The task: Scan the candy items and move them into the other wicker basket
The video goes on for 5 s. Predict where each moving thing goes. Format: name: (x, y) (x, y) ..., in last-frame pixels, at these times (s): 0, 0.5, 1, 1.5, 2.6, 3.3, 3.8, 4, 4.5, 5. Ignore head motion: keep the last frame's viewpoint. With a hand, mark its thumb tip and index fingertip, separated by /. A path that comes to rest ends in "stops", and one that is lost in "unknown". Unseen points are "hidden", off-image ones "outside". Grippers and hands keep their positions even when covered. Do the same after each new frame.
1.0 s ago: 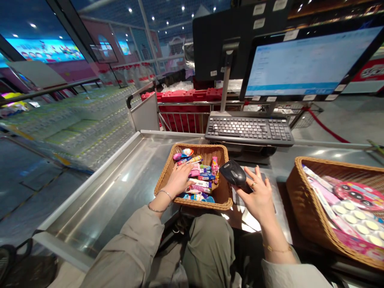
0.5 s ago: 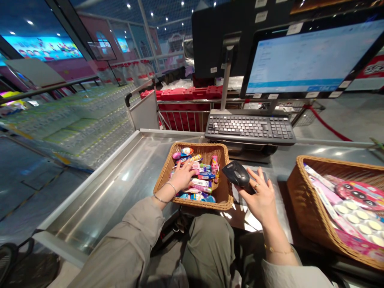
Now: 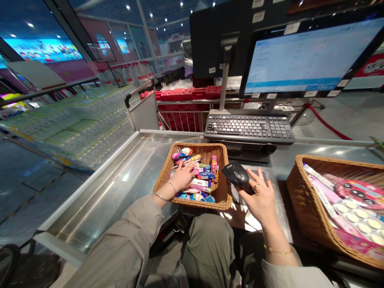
black barcode scanner: (236, 174) (237, 175) (239, 176) (239, 175) (242, 174) (257, 172) (273, 174) stops
long white and purple candy pack: (199, 188) (200, 185) (201, 186) (204, 182) (208, 161) (228, 153) (243, 151) (247, 150) (249, 150) (251, 150)
left hand: (193, 185)/(195, 176) (193, 186)/(194, 177) (194, 185)/(197, 179) (196, 182)/(196, 178) (201, 163)/(204, 159) (218, 156)/(220, 151) (232, 154)/(233, 147) (235, 153)/(236, 147) (237, 154)/(239, 146) (239, 154)/(240, 147)
right hand: (239, 186)/(238, 179) (240, 187)/(239, 180) (240, 187)/(240, 179) (240, 188)/(241, 179) (242, 186)/(244, 177) (257, 187)/(260, 176) (271, 188)/(275, 179) (272, 189)/(277, 181) stops

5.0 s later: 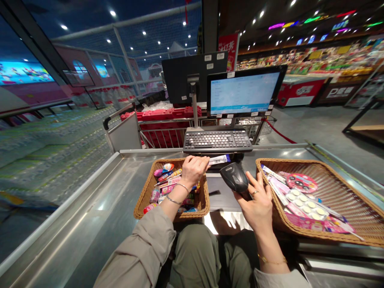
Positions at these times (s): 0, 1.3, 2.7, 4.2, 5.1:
black barcode scanner: (235, 178) (235, 177) hidden hidden (212, 181)
long white and purple candy pack: (216, 160) (218, 158) (286, 172) (288, 183) (288, 183)
left hand: (210, 165)/(210, 158) (211, 162)/(211, 157) (277, 168)/(280, 164) (191, 176)/(191, 165) (185, 191)/(187, 188)

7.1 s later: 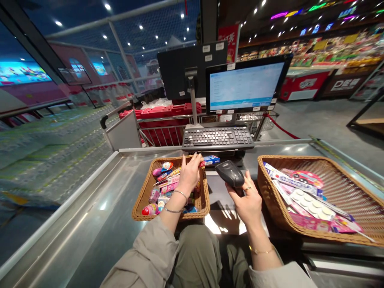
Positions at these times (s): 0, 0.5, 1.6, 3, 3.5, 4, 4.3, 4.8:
black barcode scanner: (230, 174) (232, 174) (231, 175) (230, 175) (230, 175) (242, 173) (257, 173) (283, 174)
blue candy pack with red end: (210, 161) (214, 157) (215, 156) (215, 156) (215, 156) (220, 156) (226, 156) (245, 156)
left hand: (196, 167)/(204, 159) (204, 162)/(209, 157) (206, 161)/(210, 156) (206, 160)/(210, 156) (206, 161)/(210, 155) (211, 160)/(215, 155) (218, 159)/(222, 154) (237, 159)/(242, 153)
right hand: (228, 186)/(231, 177) (229, 186)/(234, 176) (228, 187)/(233, 178) (228, 187)/(232, 180) (229, 187)/(233, 178) (238, 184)/(245, 173) (251, 184)/(260, 174) (273, 185)/(289, 176)

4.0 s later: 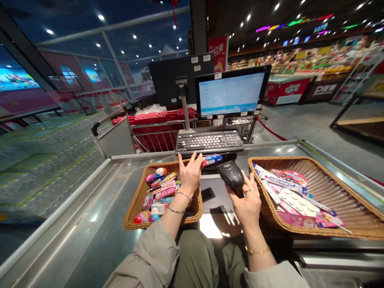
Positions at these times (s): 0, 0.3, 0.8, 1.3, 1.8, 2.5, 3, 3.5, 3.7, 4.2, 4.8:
black barcode scanner: (231, 175) (245, 175) (268, 175) (291, 181) (319, 189) (271, 178) (222, 182) (208, 187) stops
blue candy pack with red end: (212, 160) (217, 159) (234, 159) (253, 162) (270, 167) (298, 200) stops
pink and green candy tube: hidden hidden (178, 200) (178, 200) (178, 200) (178, 200) (178, 200) (178, 200) (178, 200) (181, 201) (183, 189)
left hand: (202, 164)/(206, 159) (208, 163)/(212, 157) (226, 162)/(230, 156) (243, 164)/(250, 158) (265, 171)/(267, 163) (220, 190)/(219, 178) (175, 193)/(176, 184) (176, 206)/(173, 202) (177, 207)/(174, 202) (180, 204)/(180, 208) (183, 193)/(183, 189)
right hand: (228, 186)/(234, 176) (240, 185)/(248, 175) (259, 185)/(274, 177) unknown

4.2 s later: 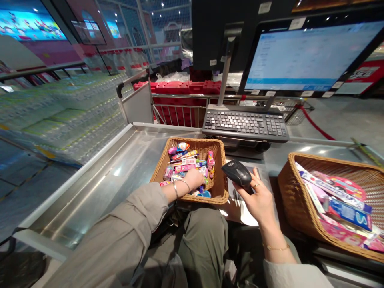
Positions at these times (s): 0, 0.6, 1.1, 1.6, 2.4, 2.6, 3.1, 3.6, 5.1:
black barcode scanner: (237, 174) (240, 173) (254, 170) (271, 171) (277, 171) (277, 172) (274, 171) stops
pink and green candy tube: (203, 179) (210, 168) (230, 156) (251, 153) (261, 152) (262, 151) (261, 151) (261, 152) (258, 153)
left hand: (199, 181)/(198, 184) (206, 172)/(206, 168) (222, 161)/(222, 154) (239, 157)/(238, 148) (247, 155)/(248, 147) (247, 155)/(248, 147) (246, 155)/(248, 147) (246, 156)/(248, 147) (243, 156)/(245, 148)
right hand: (236, 185)/(238, 175) (239, 184)/(241, 174) (251, 182)/(255, 172) (266, 183)/(272, 173) (271, 183)/(280, 175) (271, 183)/(280, 175) (270, 184)/(274, 180) stops

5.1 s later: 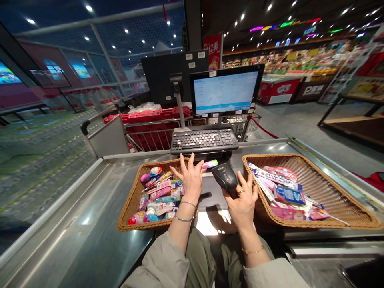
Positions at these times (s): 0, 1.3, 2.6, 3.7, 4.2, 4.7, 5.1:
black barcode scanner: (225, 176) (214, 168) (247, 165) (305, 175) (304, 176) (238, 170) (212, 169)
pink and green candy tube: (209, 165) (196, 160) (219, 158) (276, 172) (271, 176) stops
left hand: (204, 169)/(204, 162) (192, 165)/(191, 158) (214, 163)/(213, 156) (258, 170)/(267, 168) (253, 169)/(251, 155) (200, 182)/(198, 170) (174, 192)/(173, 179)
right hand: (225, 188)/(227, 183) (218, 178)/(218, 173) (244, 175)/(249, 171) (289, 179)/(295, 182) (288, 180)/(298, 181) (235, 181)/(239, 178) (213, 180)/(216, 180)

